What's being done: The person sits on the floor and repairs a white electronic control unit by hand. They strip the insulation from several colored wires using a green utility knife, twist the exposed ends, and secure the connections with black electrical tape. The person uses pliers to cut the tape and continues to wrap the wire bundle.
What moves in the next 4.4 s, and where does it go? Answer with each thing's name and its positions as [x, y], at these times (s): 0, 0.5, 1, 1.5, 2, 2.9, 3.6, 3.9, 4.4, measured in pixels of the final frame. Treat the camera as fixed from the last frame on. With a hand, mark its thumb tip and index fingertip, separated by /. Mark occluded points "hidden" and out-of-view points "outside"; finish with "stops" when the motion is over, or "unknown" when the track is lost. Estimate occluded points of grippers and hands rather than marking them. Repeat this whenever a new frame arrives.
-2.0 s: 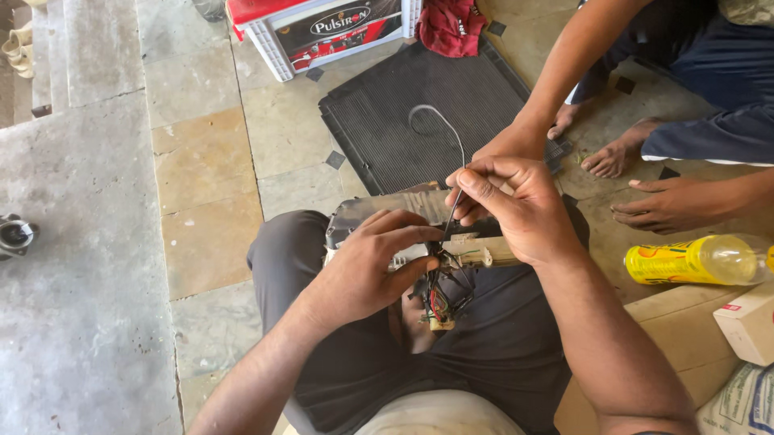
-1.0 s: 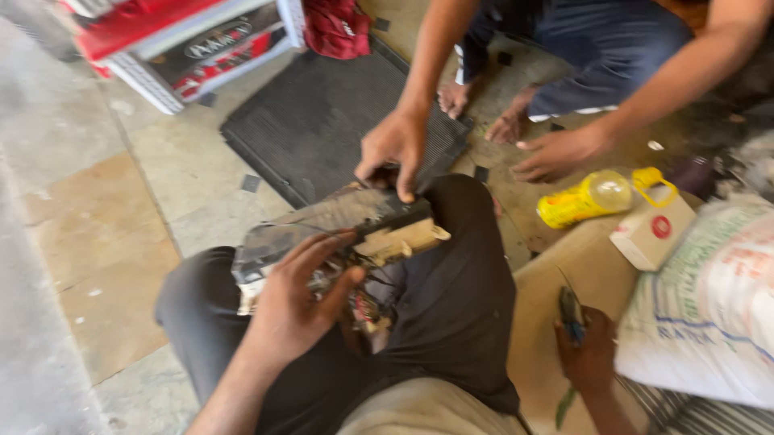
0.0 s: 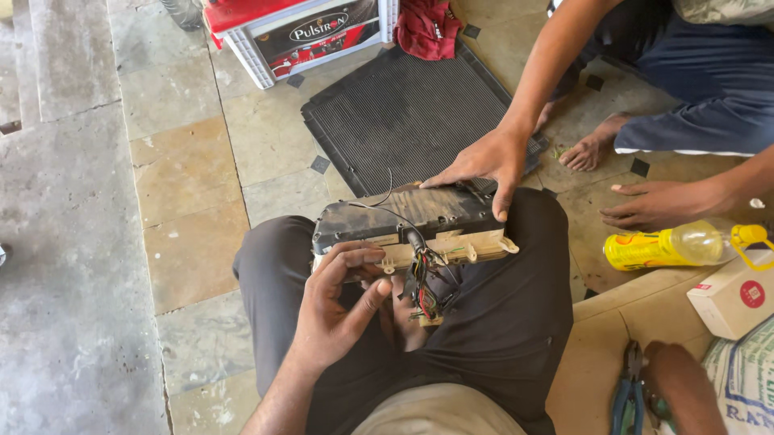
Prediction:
black electrical tape roll: hidden hidden hidden hidden hidden [411, 312] [397, 294] [408, 294] [391, 291]
left hand: [388, 284]/[380, 257] [385, 283]/[378, 260] [366, 290]/[358, 269] [418, 346]/[408, 338] [429, 346]/[423, 334] [421, 334]/[403, 290] [400, 325]/[385, 269] [377, 318]/[381, 297] [394, 322]/[378, 288]
right hand: [637, 377]/[637, 363] [621, 370]/[637, 360] [644, 394]/[663, 385] [656, 378]/[675, 367] [676, 365]/[704, 354] [442, 332]/[426, 326] [407, 328]/[415, 284] [427, 314]/[422, 288] [403, 322]/[404, 301]

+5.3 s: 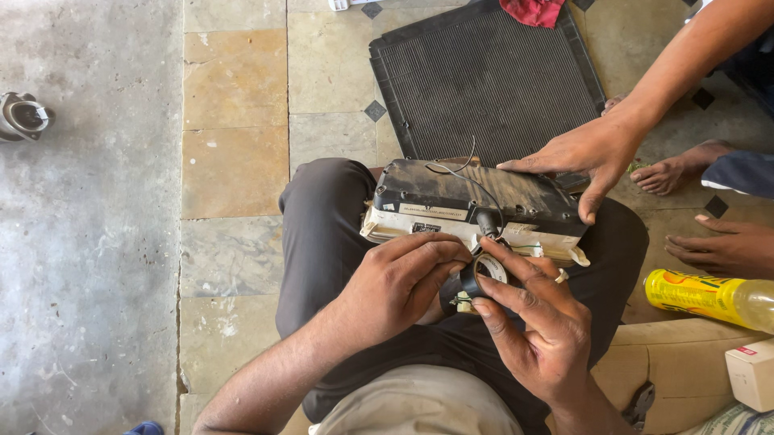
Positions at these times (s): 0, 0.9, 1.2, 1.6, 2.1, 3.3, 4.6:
black electrical tape roll: [479, 277] [495, 276] [486, 287] [487, 293] [504, 303] [538, 239] [519, 265]
colored wire bundle with connector: [491, 239] [491, 239] [491, 239] [491, 239] [491, 239] [481, 274] [481, 269]
left hand: [456, 271]/[464, 253] [463, 287]/[469, 267] [449, 299]/[453, 283] [457, 306]/[468, 277] [476, 297]/[470, 281] [494, 249]/[491, 220] [492, 255]/[491, 240]
right hand: [474, 300]/[481, 277] [489, 305]/[496, 279] [479, 316]/[483, 290] [484, 319]/[492, 303] [481, 314]/[512, 304] [517, 226]/[522, 221] [506, 237]/[508, 225]

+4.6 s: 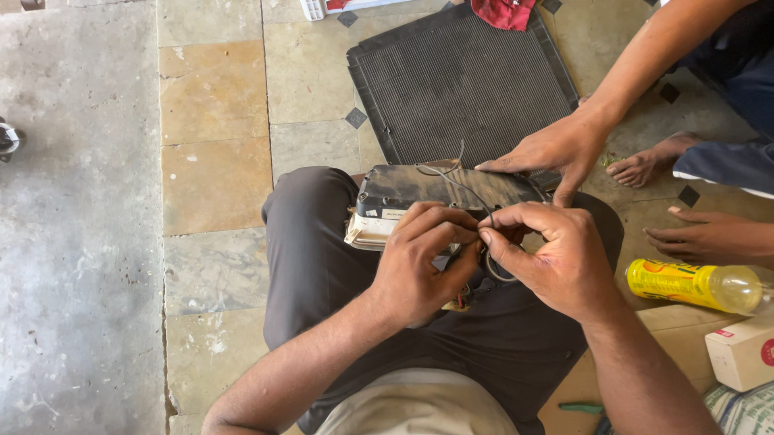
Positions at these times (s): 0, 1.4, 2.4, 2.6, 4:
black electrical tape roll: [502, 262] [476, 234] [498, 217] [498, 217] [484, 264]
colored wire bundle with connector: [466, 268] [458, 277] [473, 262] [478, 265] [466, 252]
left hand: [475, 253]/[473, 239] [458, 237]/[474, 210] [477, 253]/[475, 228] [476, 254]/[475, 231] [468, 266]/[472, 231]
right hand: [488, 235]/[489, 223] [508, 242]/[523, 238] [491, 245]/[507, 233] [495, 250]/[501, 230] [490, 233]/[491, 238]

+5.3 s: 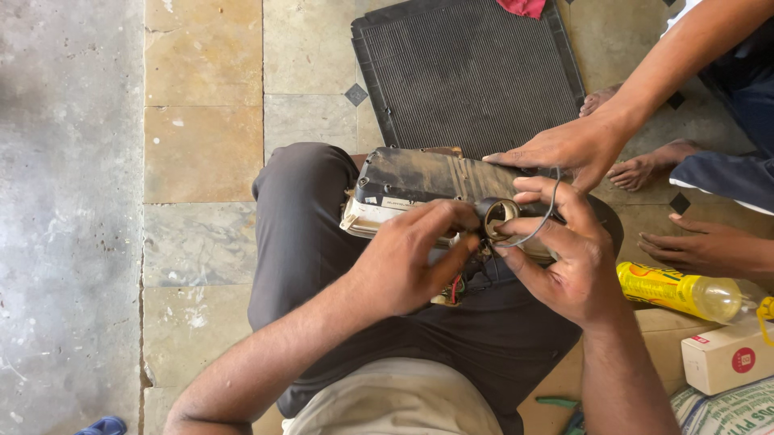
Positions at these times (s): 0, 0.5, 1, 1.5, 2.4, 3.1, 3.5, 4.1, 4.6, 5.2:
black electrical tape roll: [497, 219] [513, 232] [511, 249] [505, 263] [501, 220] [521, 257] [512, 264] [502, 210] [521, 240] [508, 270]
colored wire bundle with connector: [466, 266] [467, 254] [457, 281] [462, 276] [469, 278] [479, 265] [470, 268] [468, 268] stops
left hand: [475, 244]/[471, 224] [487, 251]/[483, 224] [485, 251]/[489, 227] [478, 251]/[483, 232] [485, 251]/[486, 204] [483, 250]/[497, 225] [480, 243]/[493, 231] [484, 235]/[477, 153] [489, 248]/[494, 230] [488, 248]/[486, 233]
right hand: [499, 247]/[505, 223] [496, 253]/[488, 215] [490, 258]/[497, 225] [490, 269]/[504, 234] [498, 236]/[497, 205] [489, 257]/[511, 229] [492, 273]/[514, 233] [518, 248]/[518, 227] [494, 254]/[520, 238] [487, 280]/[510, 238]

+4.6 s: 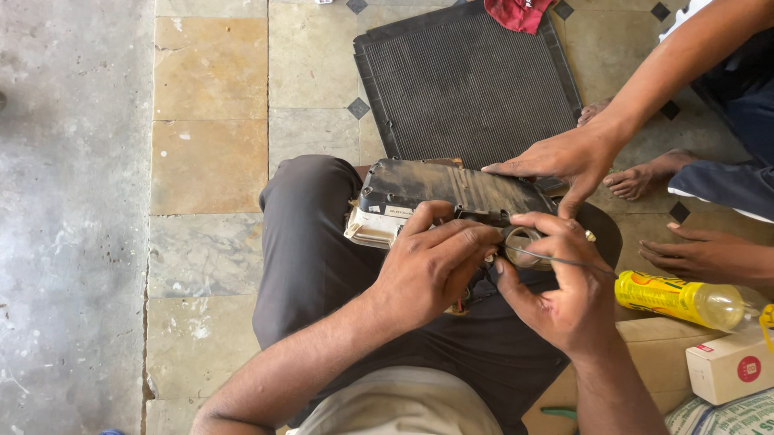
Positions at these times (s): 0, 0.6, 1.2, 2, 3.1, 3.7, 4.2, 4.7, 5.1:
black electrical tape roll: [524, 247] [512, 276] [475, 215] [518, 251] [476, 216] [519, 226] [486, 390] [619, 326] [585, 269]
left hand: [492, 254]/[498, 237] [491, 255]/[490, 240] [490, 245]/[472, 170] [487, 254]/[501, 230] [492, 241]/[488, 178] [493, 230]/[496, 201] [494, 235]/[511, 220] [502, 257]/[506, 244] [451, 235]/[471, 214]
right hand: [498, 260]/[523, 245] [491, 286]/[513, 245] [506, 245]/[500, 221] [494, 264]/[510, 221] [504, 245]/[502, 218] [506, 244]/[518, 194] [501, 298]/[507, 289] [635, 311]/[620, 295] [532, 248]/[555, 212]

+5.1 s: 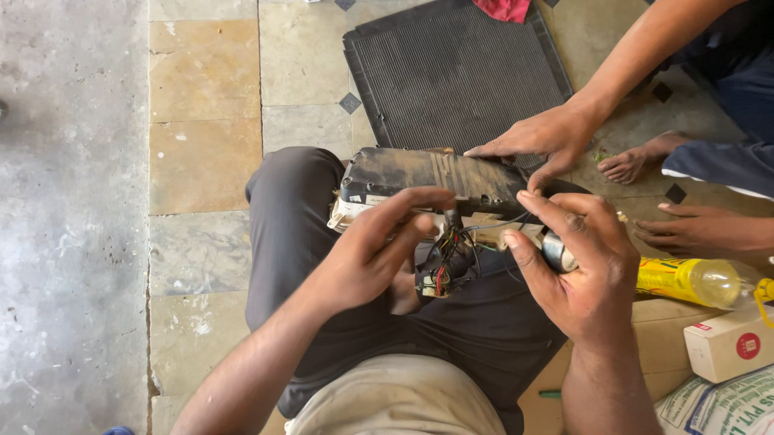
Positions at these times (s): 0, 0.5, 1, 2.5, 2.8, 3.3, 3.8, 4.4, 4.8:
black electrical tape roll: [558, 250] [551, 234] [567, 251] [495, 347] [506, 354] [531, 377] [519, 379] [498, 381] [515, 369]
colored wire bundle with connector: [449, 256] [450, 254] [449, 277] [449, 271] [456, 276] [465, 285] stops
left hand: [423, 225]/[443, 202] [439, 285]/[435, 262] [415, 251]/[442, 261] [427, 286]/[436, 284] [437, 327]/[444, 298] [436, 327]/[448, 299] [437, 311]/[452, 295] [441, 308]/[457, 288] [442, 315]/[456, 298]
right hand: [505, 232]/[526, 194] [510, 212]/[523, 207] [519, 231]/[536, 224] [461, 324]/[468, 315] [467, 330]/[482, 325] [488, 348]/[508, 341] [472, 351]/[494, 343] [448, 359]/[462, 347] [477, 344]/[491, 335]

